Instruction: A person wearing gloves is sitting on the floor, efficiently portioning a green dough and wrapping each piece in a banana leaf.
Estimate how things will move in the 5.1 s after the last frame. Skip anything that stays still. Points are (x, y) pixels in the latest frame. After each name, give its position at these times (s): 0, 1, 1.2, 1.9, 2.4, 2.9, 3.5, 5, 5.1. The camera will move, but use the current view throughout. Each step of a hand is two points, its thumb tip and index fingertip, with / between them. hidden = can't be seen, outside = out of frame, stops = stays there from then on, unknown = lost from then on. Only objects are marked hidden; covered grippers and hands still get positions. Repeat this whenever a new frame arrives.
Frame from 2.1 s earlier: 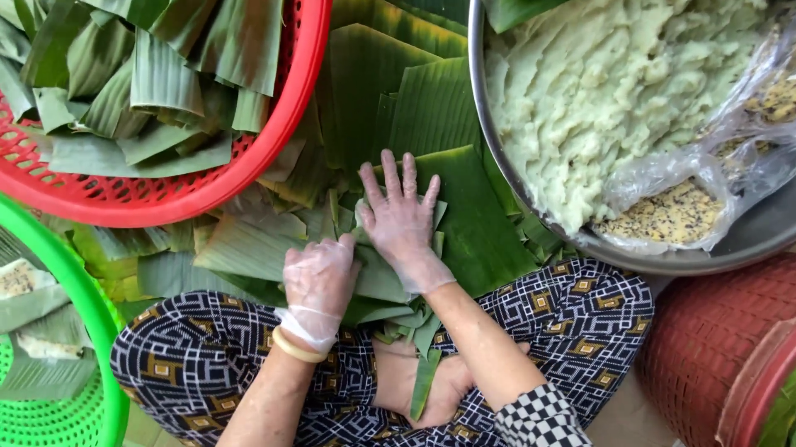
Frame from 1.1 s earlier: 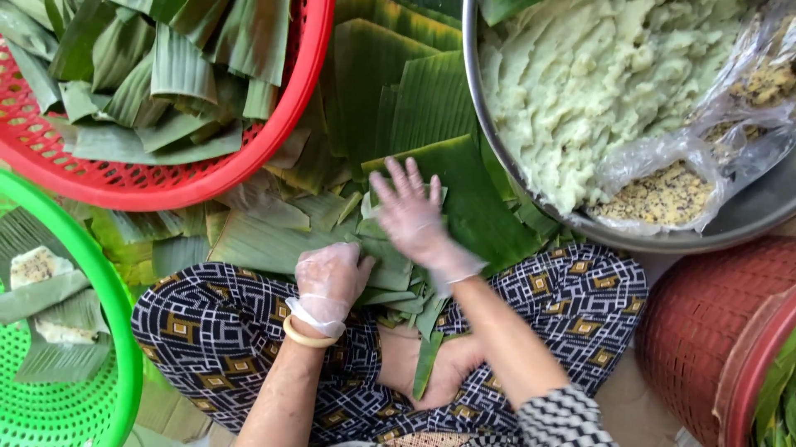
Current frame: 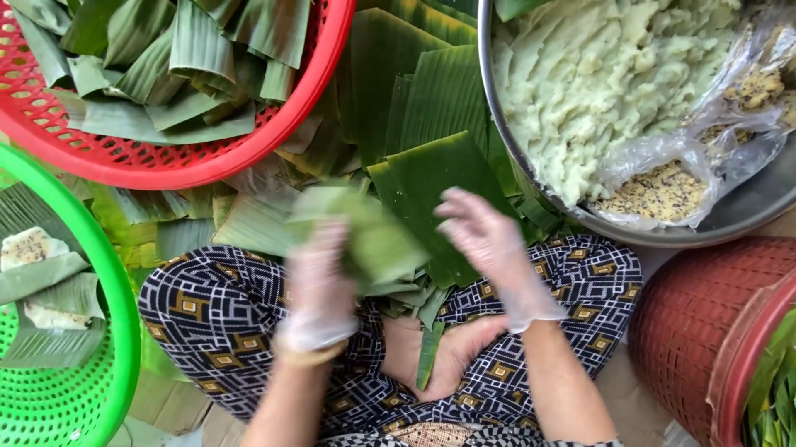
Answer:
banana leaf parcel with dough patty: (361, 233) (68, 305) (92, 302) (103, 292) (96, 309) (312, 233) (404, 228) (324, 191) (285, 197)
left hand: (331, 224)/(327, 226) (3, 301)/(4, 296) (10, 244)/outside (70, 278)/(53, 276) (57, 320)/(40, 310) (232, 282)/(211, 232) (373, 228)/(356, 199) (86, 256)/(89, 237) (66, 246)/(78, 232)
right hand: (446, 229)/(448, 192) (436, 173)/(436, 129) (428, 170)/(421, 128) (441, 195)/(433, 158) (434, 216)/(430, 178) (319, 261)/(286, 230) (399, 257)/(374, 220) (248, 199)/(259, 166) (188, 207)/(204, 167)

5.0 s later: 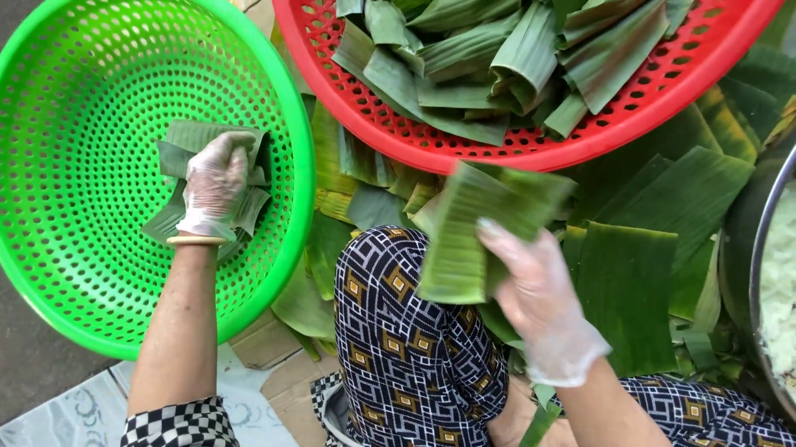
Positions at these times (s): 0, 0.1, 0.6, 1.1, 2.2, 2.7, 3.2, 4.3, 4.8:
banana leaf parcel with dough patty: (485, 227) (445, 211) (299, 184) (382, 161) (205, 162) stops
dark green banana leaf sheet: (628, 292) (628, 292) (628, 292) (628, 292) (628, 292) (614, 311) (638, 275) (585, 256) (564, 235)
left hand: (240, 154)/(252, 139) (239, 142)/(252, 132) (281, 182)/(285, 161) (233, 99)/(226, 115) (185, 168)/(145, 143) (293, 139)/(280, 148) (625, 288)/(595, 259) (595, 285)/(643, 264) (594, 247)/(625, 239)
right hand: (472, 225)/(485, 191) (426, 205)/(444, 168) (296, 182)/(298, 158) (372, 163)/(377, 147) (492, 267)/(486, 247) (621, 333)/(682, 306) (654, 302)/(667, 291) (762, 343)/(759, 331) (617, 282)/(625, 253)

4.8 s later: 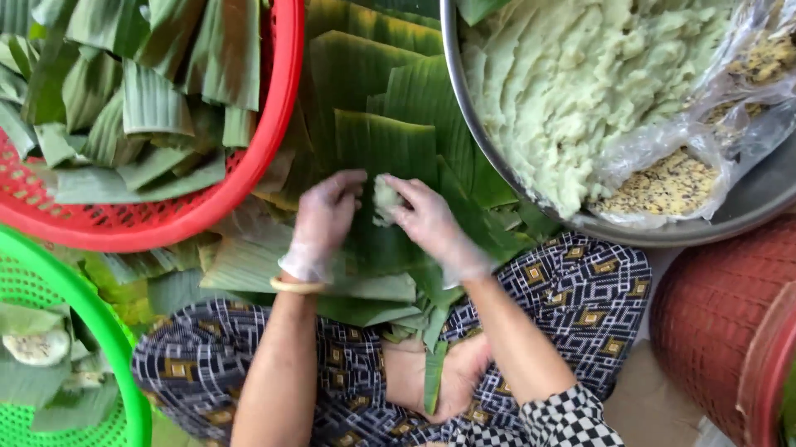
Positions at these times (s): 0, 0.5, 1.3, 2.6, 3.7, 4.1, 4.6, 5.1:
portion of pale green dough: (387, 199) (380, 176) (392, 188) (392, 188) (381, 177) (387, 175) (414, 185) (406, 186)
left hand: (353, 198)/(367, 174) (377, 201)/(374, 165) (347, 203)/(353, 180) (390, 216)/(388, 199) (372, 189)/(371, 178) (384, 191)/(382, 183) (395, 193)/(401, 178) (370, 207)/(378, 195)
right hand: (393, 210)/(385, 182) (391, 184)/(376, 145) (550, 192)/(544, 187) (570, 198)/(549, 186) (393, 182)/(386, 170) (393, 198)/(388, 188) (639, 203)/(645, 177) (640, 190)/(637, 177)

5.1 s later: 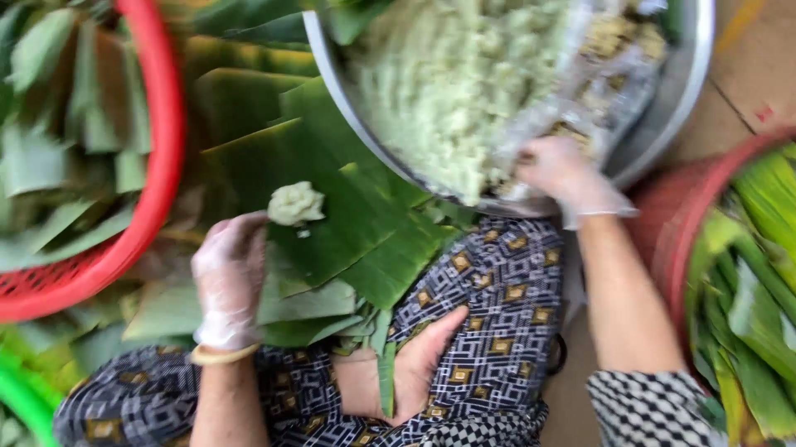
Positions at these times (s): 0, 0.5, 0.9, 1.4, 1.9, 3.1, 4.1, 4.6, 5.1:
portion of pale green dough: (296, 204) (270, 208) (279, 211) (286, 208) (286, 208) (286, 208) (286, 208) (294, 206) (324, 210)
left hand: (263, 230)/(267, 217) (256, 222)/(251, 210) (275, 218)/(266, 205) (245, 221)/(249, 202) (217, 228)/(210, 199) (319, 196)/(307, 156) (224, 231)/(225, 215) (257, 221)/(258, 212) (234, 248)/(233, 225)
right hand: (523, 172)/(520, 160) (289, 215)/(279, 205) (289, 211)/(281, 205) (303, 218)/(292, 197) (221, 205)/(225, 149) (356, 225)/(340, 200) (410, 233)/(406, 225) (304, 247)/(298, 205) (522, 324)/(526, 343)

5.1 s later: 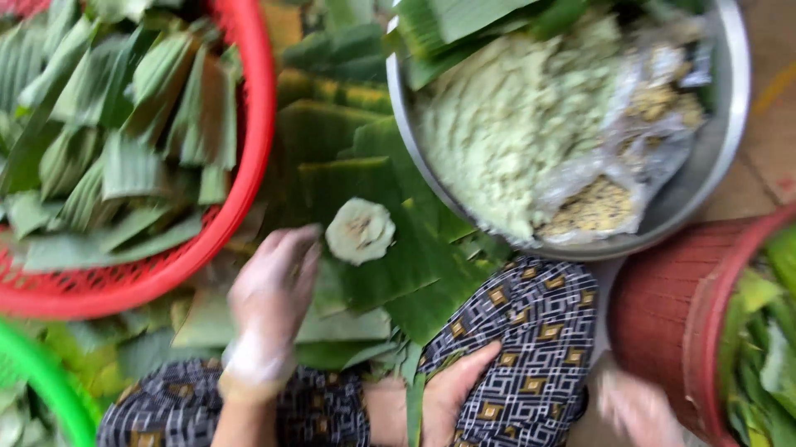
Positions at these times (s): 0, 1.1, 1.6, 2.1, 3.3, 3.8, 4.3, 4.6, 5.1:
left hand: (314, 251)/(317, 230) (321, 272)/(315, 238) (444, 430)/(440, 348) (545, 395)/(545, 355) unknown
right hand: (568, 353)/(570, 372) (487, 332)/(508, 334) unknown

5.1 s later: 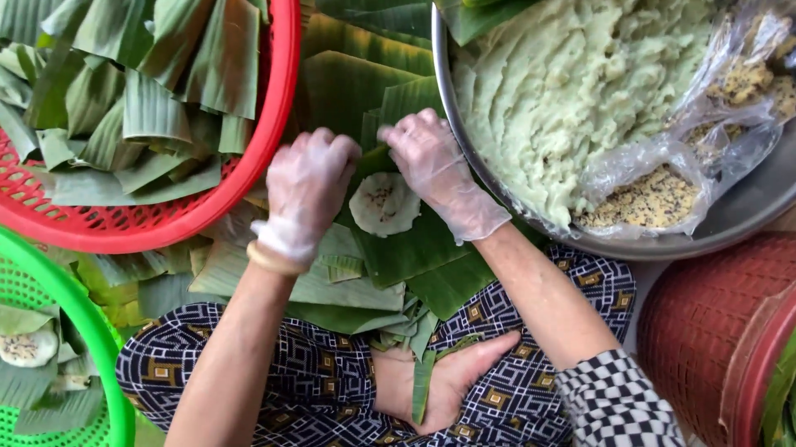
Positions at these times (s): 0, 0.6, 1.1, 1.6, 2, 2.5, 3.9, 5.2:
dark green banana leaf sheet: (392, 217) (393, 219) (385, 210) (369, 214) (403, 219) (406, 216) (36, 329) (34, 332)
portion of pale green dough: (384, 204) (382, 213) (381, 220) hidden hidden hidden hidden hidden
left hand: (349, 164)/(346, 160) (368, 251)/(372, 245) (364, 244)/(358, 240) (355, 219)/(346, 217) (357, 237)/(344, 234) (358, 240)/(346, 240) outside (20, 370)/(22, 360)
right hand: (388, 147)/(382, 136) (338, 187)/(339, 144) (402, 283)/(391, 212) (369, 168)/(372, 154) (338, 204)/(347, 159) (346, 198)/(351, 153) (421, 274)/(409, 239) (447, 252)/(437, 231)

